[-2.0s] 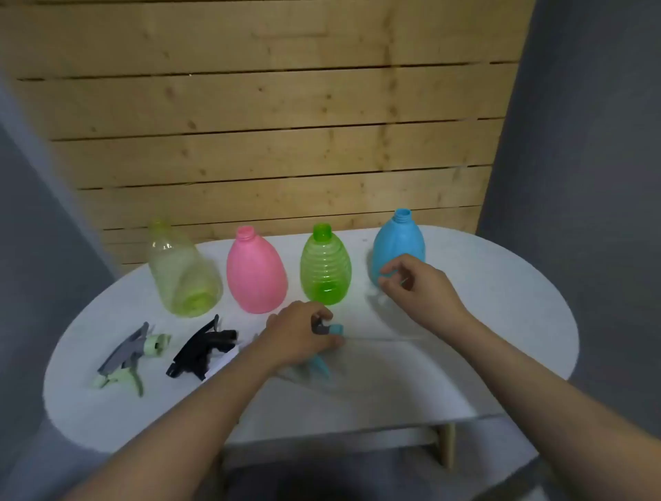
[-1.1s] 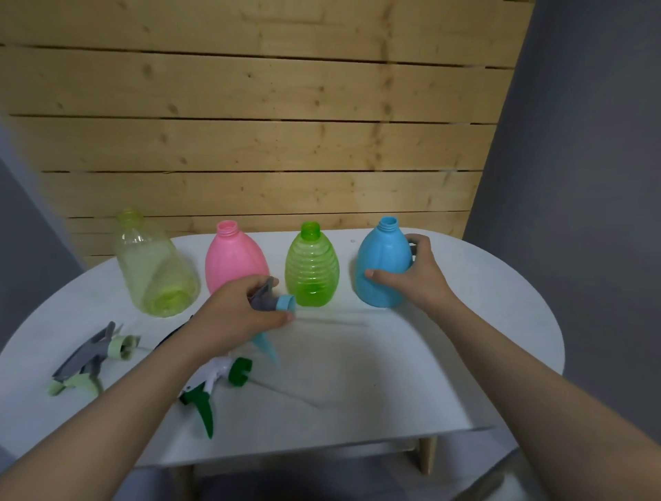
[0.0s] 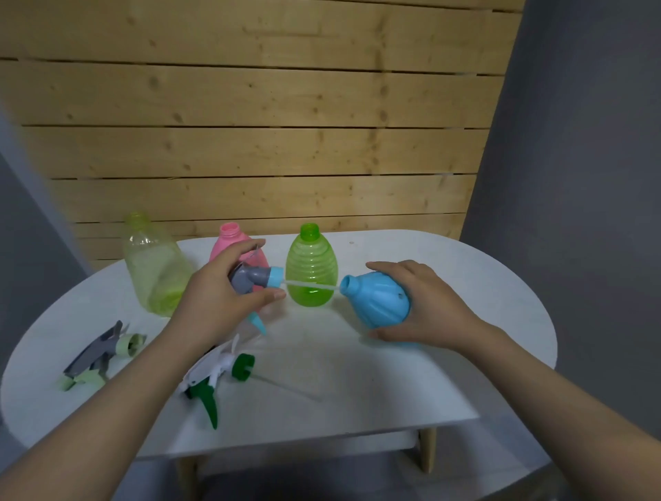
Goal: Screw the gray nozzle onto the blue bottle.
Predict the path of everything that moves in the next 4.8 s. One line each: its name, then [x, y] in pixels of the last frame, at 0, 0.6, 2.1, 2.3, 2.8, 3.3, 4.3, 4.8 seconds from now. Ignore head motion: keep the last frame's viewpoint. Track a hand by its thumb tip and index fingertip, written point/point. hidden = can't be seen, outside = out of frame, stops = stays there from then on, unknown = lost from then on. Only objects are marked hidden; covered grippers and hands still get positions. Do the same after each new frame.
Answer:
blue bottle: [378, 301] [378, 348] [349, 298] [352, 302] [354, 293] [349, 292] stops
gray nozzle with blue trigger: [247, 278] [293, 314] [260, 295] [260, 296] [261, 294] [251, 321] [264, 303] [260, 300]
left hand: [284, 290]/[266, 239] [324, 332]/[324, 309] [292, 305]/[291, 286] [293, 311]/[290, 286] [294, 301]/[295, 297] [293, 302]/[290, 311] [302, 320]/[292, 300] [298, 316]/[292, 297]
right hand: [368, 336]/[367, 265] [357, 347]/[333, 315] [383, 280]/[368, 291] [380, 277]/[362, 300] [377, 283]/[365, 260] [377, 298]/[362, 245] [383, 298]/[364, 265] [385, 303]/[366, 266]

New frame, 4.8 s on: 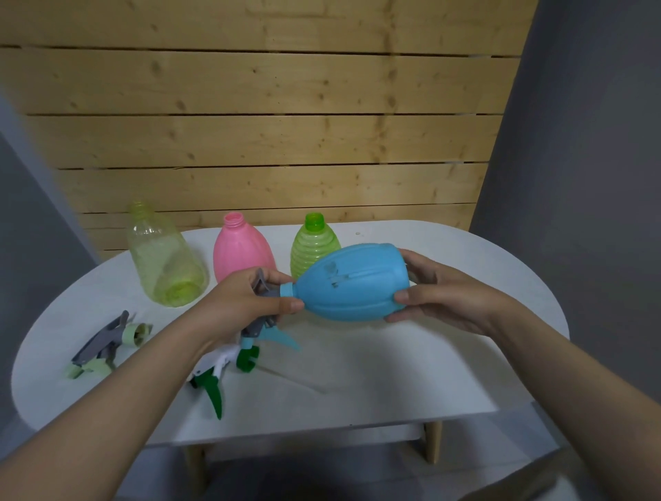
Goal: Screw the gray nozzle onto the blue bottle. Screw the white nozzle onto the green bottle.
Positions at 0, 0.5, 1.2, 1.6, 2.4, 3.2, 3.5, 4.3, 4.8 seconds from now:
blue bottle: [353, 282] [352, 303] [347, 297] [348, 295] [350, 292] [365, 288] [373, 312] [404, 256] [398, 249]
gray nozzle with blue trigger: [263, 291] [264, 291] [260, 289] [261, 288] [262, 288] [272, 283] [287, 280] [404, 191] [398, 190]
left hand: [302, 308]/[297, 289] [309, 317]/[308, 282] [307, 306]/[308, 274] [304, 310]/[307, 280] [307, 304]/[305, 280] [314, 306]/[304, 279] [323, 306]/[316, 277] [330, 272]/[332, 264] [326, 273]/[333, 268]
right hand: [391, 295]/[371, 257] [395, 263]/[378, 323] [391, 261]/[367, 303] [381, 275]/[367, 292] [382, 290]/[368, 273] [393, 262]/[371, 276] [372, 319]/[361, 268] [396, 264]/[417, 229] [398, 264]/[423, 217]

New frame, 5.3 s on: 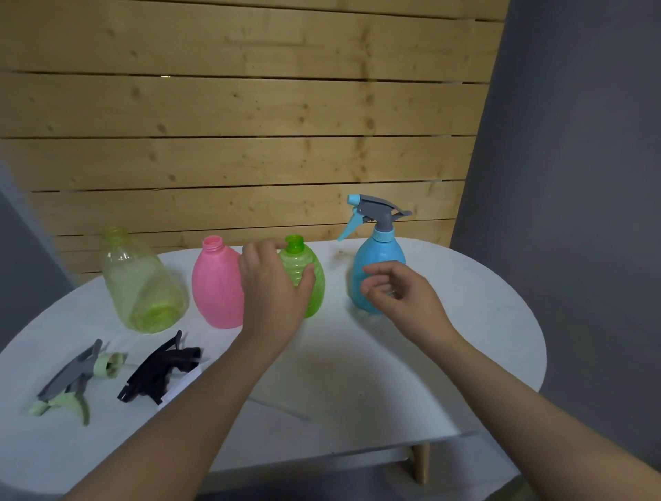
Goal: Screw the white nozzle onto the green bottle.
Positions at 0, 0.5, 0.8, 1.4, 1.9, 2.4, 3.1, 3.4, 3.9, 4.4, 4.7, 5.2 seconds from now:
green ribbed bottle: [302, 273] [301, 281] [302, 312] [307, 349] [334, 343] [375, 336] [350, 353] [337, 354] [340, 352] [347, 359] [345, 366] [318, 320]
white nozzle with green trigger: [186, 384] [186, 384] [186, 384] [174, 394] [178, 372] [180, 347] [199, 354] [228, 351] [237, 348] [237, 362] [235, 368] [211, 357]
left hand: [308, 265]/[283, 242] [318, 281]/[291, 242] [301, 298]/[289, 273] [231, 389]/[239, 357] [234, 366]/[230, 341] [227, 336]/[223, 313] [254, 347]/[256, 319] [284, 345]/[289, 318] [291, 341]/[281, 276] [287, 356]/[296, 300] [287, 367]/[293, 311] [273, 336]/[266, 299]
right hand: [366, 289]/[362, 271] [330, 300]/[335, 268] [301, 339]/[304, 274] [310, 369]/[299, 301] [346, 368]/[324, 294] [386, 368]/[361, 292] [365, 385]/[332, 307] [352, 388]/[322, 307] [349, 372]/[327, 310] [354, 344]/[334, 336] [350, 335]/[333, 345] [351, 315]/[336, 280]

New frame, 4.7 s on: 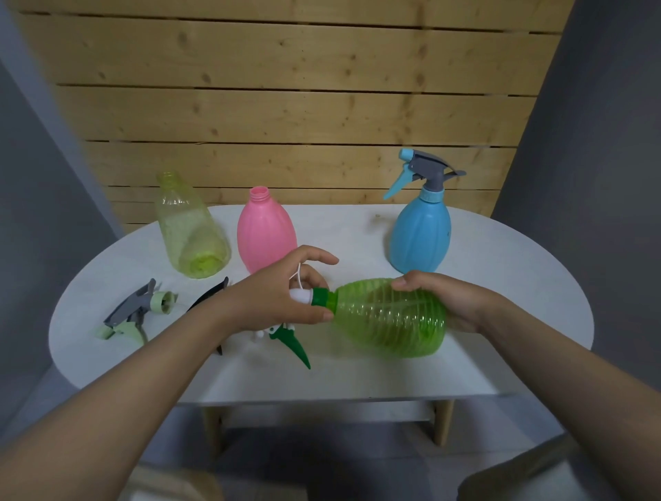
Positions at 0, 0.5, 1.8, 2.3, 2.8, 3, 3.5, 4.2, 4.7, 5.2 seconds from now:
green ribbed bottle: [390, 316] [368, 269] [363, 285] [374, 294] [370, 269] [368, 268] [368, 288] [360, 279] [360, 273] [363, 274]
white nozzle with green trigger: [299, 297] [275, 287] [271, 288] [281, 293] [277, 273] [277, 268] [278, 277] [272, 274] [272, 269] [271, 266]
left hand: [332, 314]/[338, 262] [319, 283]/[312, 250] [309, 298]/[308, 264] [317, 307]/[319, 267] [315, 282]/[299, 265] [317, 273]/[287, 270] [319, 289]/[312, 266] [314, 284]/[307, 263] [308, 275]/[305, 263] [313, 278]/[307, 260]
right hand: [394, 290]/[375, 299] [398, 270]/[382, 236] [396, 254]/[372, 280] [398, 253]/[380, 293] [409, 284]/[388, 238] [408, 279]/[389, 239] [399, 252]/[377, 303] [394, 262]/[371, 260] [391, 274]/[377, 250] [389, 254]/[369, 266]

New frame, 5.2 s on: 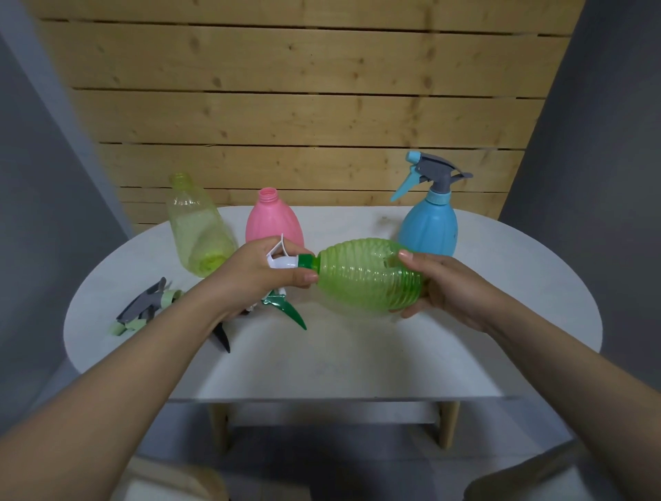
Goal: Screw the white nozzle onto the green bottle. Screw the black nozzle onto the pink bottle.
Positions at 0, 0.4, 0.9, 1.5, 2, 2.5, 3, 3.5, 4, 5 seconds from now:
green ribbed bottle: [370, 275] [364, 288] [360, 253] [351, 241] [347, 235] stops
white nozzle with green trigger: [280, 265] [284, 263] [353, 173] [346, 175] stops
pink bottle: [274, 219] [274, 219] [274, 219] [274, 219] [274, 219] [274, 219] [260, 235] [244, 233] [344, 258] [432, 289]
black nozzle: [221, 336] [221, 336] [221, 336] [221, 336] [221, 336] [199, 297] [145, 271] [123, 279] [183, 284] [268, 254]
left hand: [320, 278]/[314, 260] [323, 281]/[315, 257] [325, 229]/[331, 229] [330, 234]/[329, 225] [259, 280]/[260, 271] [259, 299]/[241, 276] [228, 286]/[215, 247] [220, 296]/[210, 254] [262, 288]/[251, 249] [298, 252]/[284, 217]
right hand: [395, 255]/[375, 267] [379, 293]/[368, 247] [349, 262]/[375, 233] [338, 256]/[377, 225] [324, 276]/[330, 267] [291, 278]/[298, 271] [262, 251]/[301, 217] [240, 249]/[275, 203] [339, 267]/[358, 204] [419, 308]/[414, 243]

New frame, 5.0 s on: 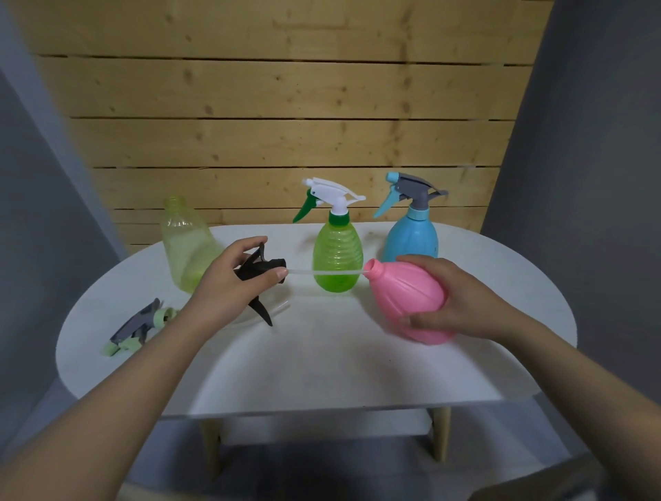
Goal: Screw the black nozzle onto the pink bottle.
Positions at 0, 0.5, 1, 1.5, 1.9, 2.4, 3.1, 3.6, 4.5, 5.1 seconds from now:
pink bottle: [411, 300] [391, 303] [391, 325] [381, 314] [360, 290] [354, 289] [352, 290] [350, 285] [262, 258] [266, 257]
black nozzle: [255, 271] [276, 276] [312, 288] [296, 294] [278, 293] [269, 292] [266, 293] [258, 284] [194, 183] [233, 190]
left hand: [287, 268]/[273, 236] [311, 284]/[297, 240] [341, 311]/[334, 289] [327, 305]/[326, 291] [308, 298]/[307, 284] [300, 299]/[302, 282] [299, 294]/[303, 286] [298, 289]/[294, 277] [277, 256]/[244, 224] [278, 267]/[253, 218]
right hand: [404, 319]/[397, 257] [388, 328]/[378, 264] [375, 324]/[358, 289] [383, 274]/[364, 281] [393, 261]/[374, 286] [390, 262]/[373, 295] [388, 272]/[367, 279] [379, 269]/[365, 279] [288, 285]/[303, 271] [303, 287]/[307, 276]

